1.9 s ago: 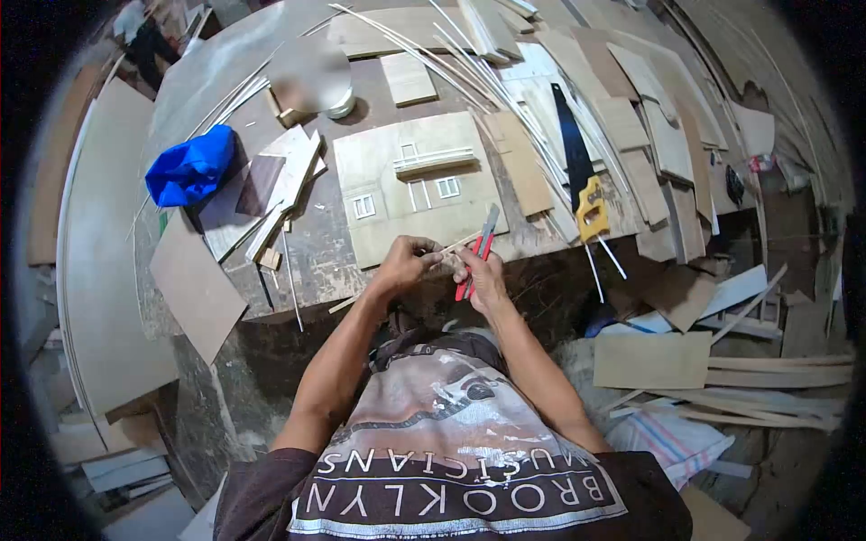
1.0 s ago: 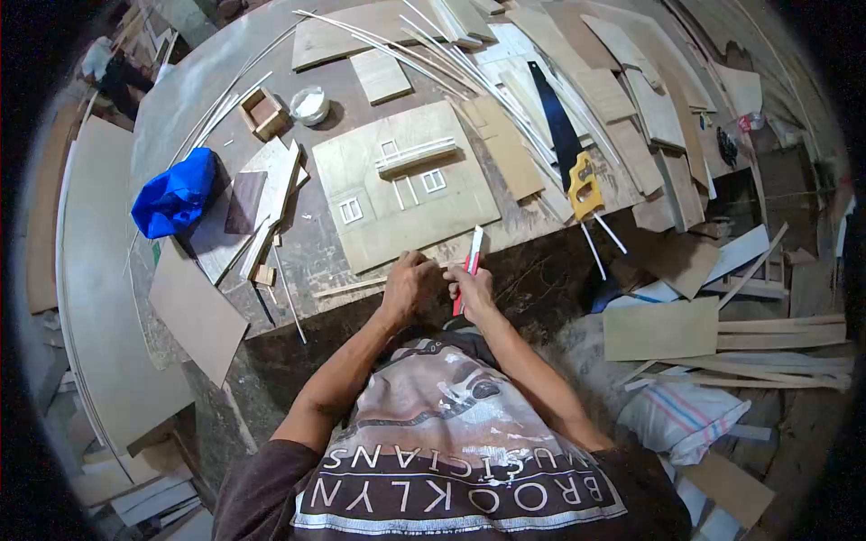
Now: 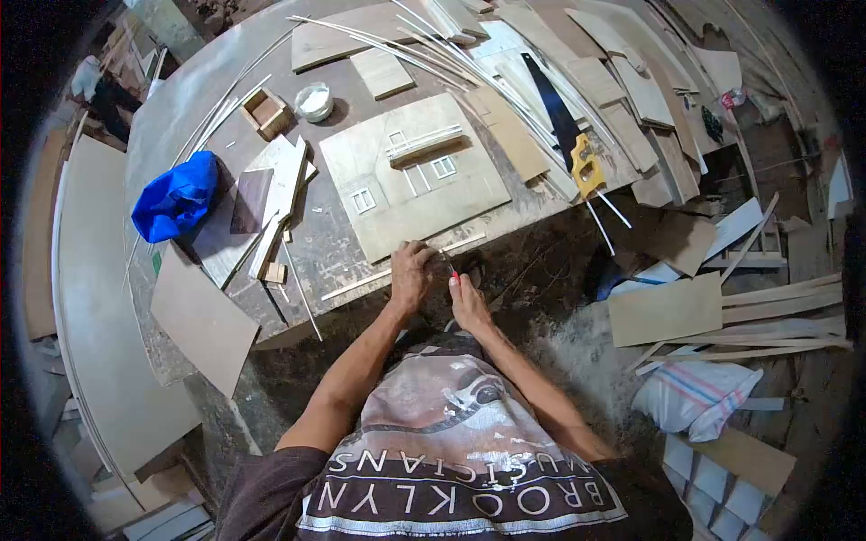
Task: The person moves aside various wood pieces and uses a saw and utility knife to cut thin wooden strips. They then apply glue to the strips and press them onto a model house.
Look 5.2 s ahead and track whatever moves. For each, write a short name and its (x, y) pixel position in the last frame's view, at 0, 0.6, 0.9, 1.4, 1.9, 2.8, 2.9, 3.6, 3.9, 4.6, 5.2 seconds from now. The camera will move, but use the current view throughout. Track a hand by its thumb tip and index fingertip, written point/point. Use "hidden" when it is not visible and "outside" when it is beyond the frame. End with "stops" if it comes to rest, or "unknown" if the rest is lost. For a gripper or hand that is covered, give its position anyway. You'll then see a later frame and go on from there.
red utility knife: (455, 275) (455, 273) (454, 273) (454, 274) (452, 276) (453, 272) (445, 276) (446, 274) (445, 273) (495, 244) (508, 213)
long thin wooden strip: (405, 268) (405, 269) (405, 268) (404, 268) (405, 271) (405, 266) (397, 272) (398, 271) (399, 272) (377, 281) (375, 280)
left hand: (431, 268)/(435, 252) (434, 262)/(435, 251) (433, 269)/(438, 250) (433, 269)/(438, 250) (432, 271)/(438, 250) (432, 268)/(436, 249) (426, 271)/(427, 255) (427, 266)/(427, 247) (423, 272)/(429, 248) (421, 269)/(428, 249) (375, 289)/(373, 277)
right hand: (453, 277)/(456, 282) (452, 276)/(457, 279) (452, 276)/(458, 278) (449, 279)/(457, 281) (447, 282)/(459, 282) (448, 273)/(454, 278) (441, 280)/(450, 284) (441, 277)/(450, 280) (440, 274)/(450, 278) (479, 242)/(487, 250) (486, 211)/(495, 210)

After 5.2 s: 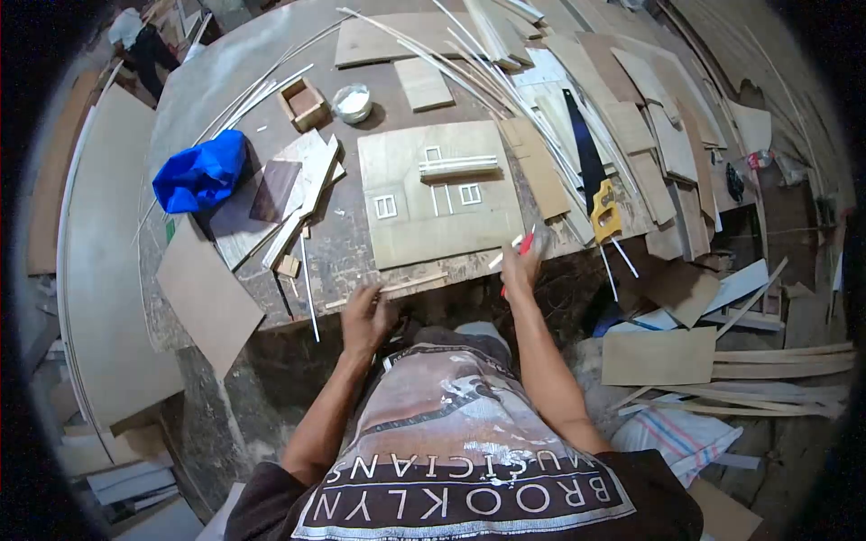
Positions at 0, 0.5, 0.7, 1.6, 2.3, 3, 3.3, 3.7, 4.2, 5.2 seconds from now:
red utility knife: (524, 248) (549, 322) (543, 361) hidden (559, 341) (460, 329) (443, 329) (444, 315) (490, 233) (456, 228)
long thin wooden strip: (387, 289) (387, 289) (387, 289) (387, 289) (387, 289) (387, 289) (387, 289) (387, 289) (388, 290) (400, 248)
short thin wooden strip: (505, 252) (488, 230) (488, 230) (488, 230) (488, 230) (488, 230) (488, 230) (488, 230) (486, 232) (442, 234)
left hand: (386, 302)/(387, 291) (359, 404)/(357, 399) (360, 409)/(358, 403) (410, 430)/(406, 419) (393, 365)/(393, 354) (409, 365)/(416, 357) (416, 361)/(419, 349) (419, 352)/(425, 338) (411, 294)/(417, 280) (437, 240)/(434, 228)
right hand: (504, 242)/(512, 243) (531, 322)/(530, 330) (530, 365)/(528, 370) (575, 378)/(571, 377) (549, 355)/(550, 355) (449, 347)/(455, 346) (439, 348)/(452, 346) (436, 342)/(442, 339) (496, 242)/(490, 224) (455, 237)/(456, 227)

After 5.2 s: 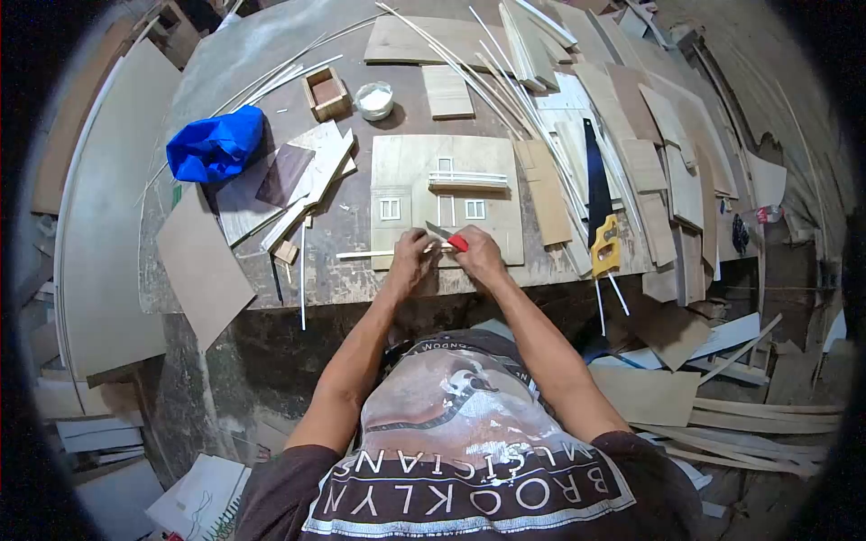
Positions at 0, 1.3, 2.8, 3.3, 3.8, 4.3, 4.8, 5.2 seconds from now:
red utility knife: (456, 241) (470, 233) (454, 267) (453, 247) (447, 243) (446, 248) stops
long thin wooden strip: (398, 252) (400, 252) (439, 291) (479, 247) (465, 246) stops
short thin wooden strip: (441, 245) (446, 245) (439, 244) (421, 247) stops
left hand: (436, 250)/(435, 238) (429, 250)/(429, 244) (444, 245)/(440, 247) (425, 244)/(428, 254) (400, 249)/(394, 244) (405, 255)/(396, 256) stops
right hand: (453, 249)/(456, 240) (462, 242)/(467, 239) (449, 270)/(447, 263) (466, 250)/(463, 245) (450, 254)/(448, 242) (443, 256)/(444, 245) stops

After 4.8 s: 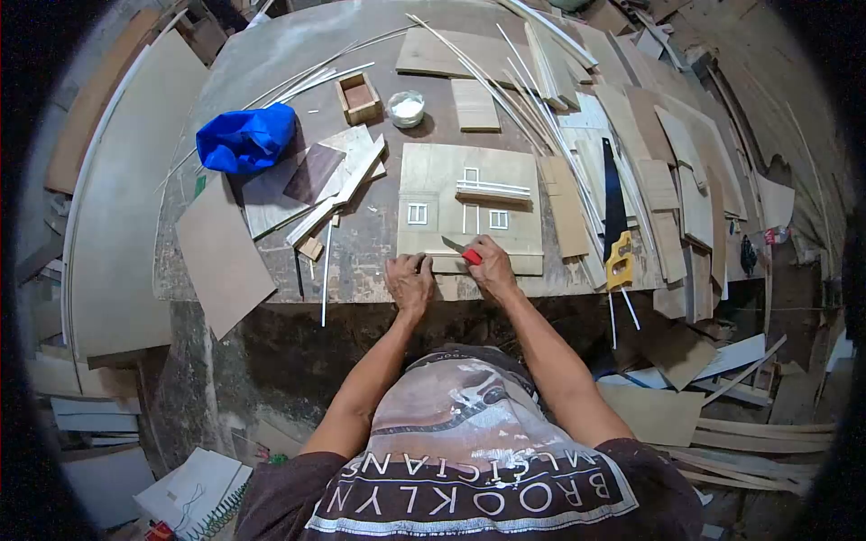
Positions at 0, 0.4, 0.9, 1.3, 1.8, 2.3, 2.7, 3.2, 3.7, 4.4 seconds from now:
small wooden block: (311, 248) (311, 248) (311, 248) (308, 246) (305, 251) (352, 255) (396, 259) (418, 255) stops
left hand: (429, 260)/(422, 256) (428, 262)/(424, 259) (322, 250)/(315, 252) (316, 248)/(303, 248) (312, 256)/(298, 254) (305, 253)/(299, 253) (401, 254)/(396, 254) (425, 254)/(420, 250) stops

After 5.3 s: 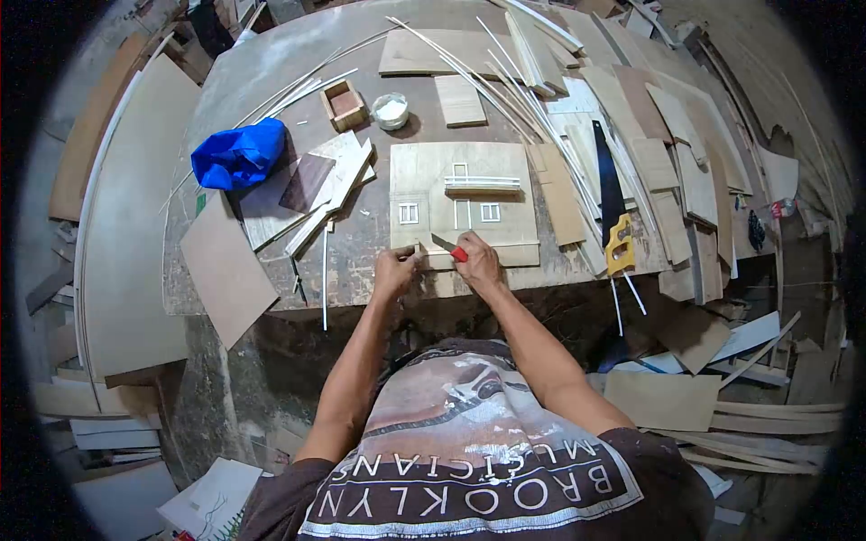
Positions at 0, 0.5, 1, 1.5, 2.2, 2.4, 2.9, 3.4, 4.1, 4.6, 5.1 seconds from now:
red utility knife: (456, 252) (456, 255) (457, 255) (483, 271) (472, 272) (471, 272) (472, 272) (469, 240) (467, 239) (463, 243) (461, 244)
small wooden block: (407, 250) (394, 257) (388, 259) (388, 259) (388, 259) (388, 259) (388, 259) (388, 259) (408, 251) stops
left hand: (420, 254)/(412, 250) (389, 258)/(384, 255) (439, 278)/(441, 251) (455, 282)/(444, 250) (455, 279)/(455, 249) (456, 278)/(454, 249) (457, 279)/(452, 249) (451, 278)/(452, 250) (413, 249)/(408, 252) (424, 254)/(416, 252) (424, 253)/(415, 254)
right hand: (456, 258)/(459, 249) (460, 262)/(458, 251) (461, 257)/(459, 250) (477, 266)/(480, 276) (467, 276)/(472, 282) (465, 278)/(471, 283) (465, 278)/(472, 283) (462, 244)/(470, 240) stops

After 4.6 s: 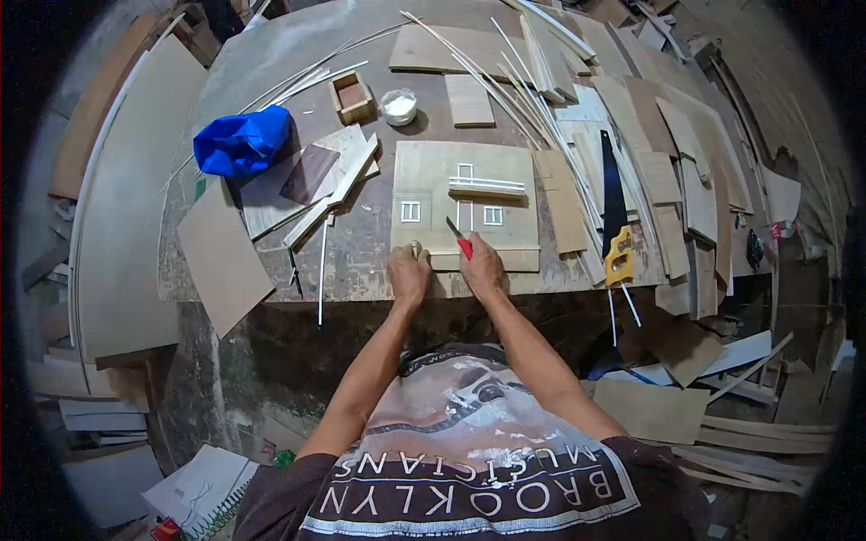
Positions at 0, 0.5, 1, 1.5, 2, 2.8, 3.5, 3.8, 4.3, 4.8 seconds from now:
red utility knife: (464, 245) (462, 246) (464, 247) (464, 247) (463, 247) (462, 247) (463, 247) (463, 247) (466, 247) (473, 272)
left hand: (424, 254)/(416, 251) (424, 253)/(415, 253) (423, 250)/(413, 252) (424, 250)/(414, 251) (425, 249)/(414, 251) (422, 253)/(417, 250) (422, 249)/(413, 250) (411, 261)/(404, 259) (443, 275)/(450, 248) (451, 277)/(455, 249)
right hand: (463, 247)/(471, 246) (461, 247)/(470, 247) (462, 249)/(472, 248) (459, 253)/(465, 245) (458, 250)/(466, 249) (461, 250)/(464, 250) (461, 250)/(466, 251) (462, 250)/(465, 249) (458, 249)/(466, 249) (467, 278)/(471, 283)

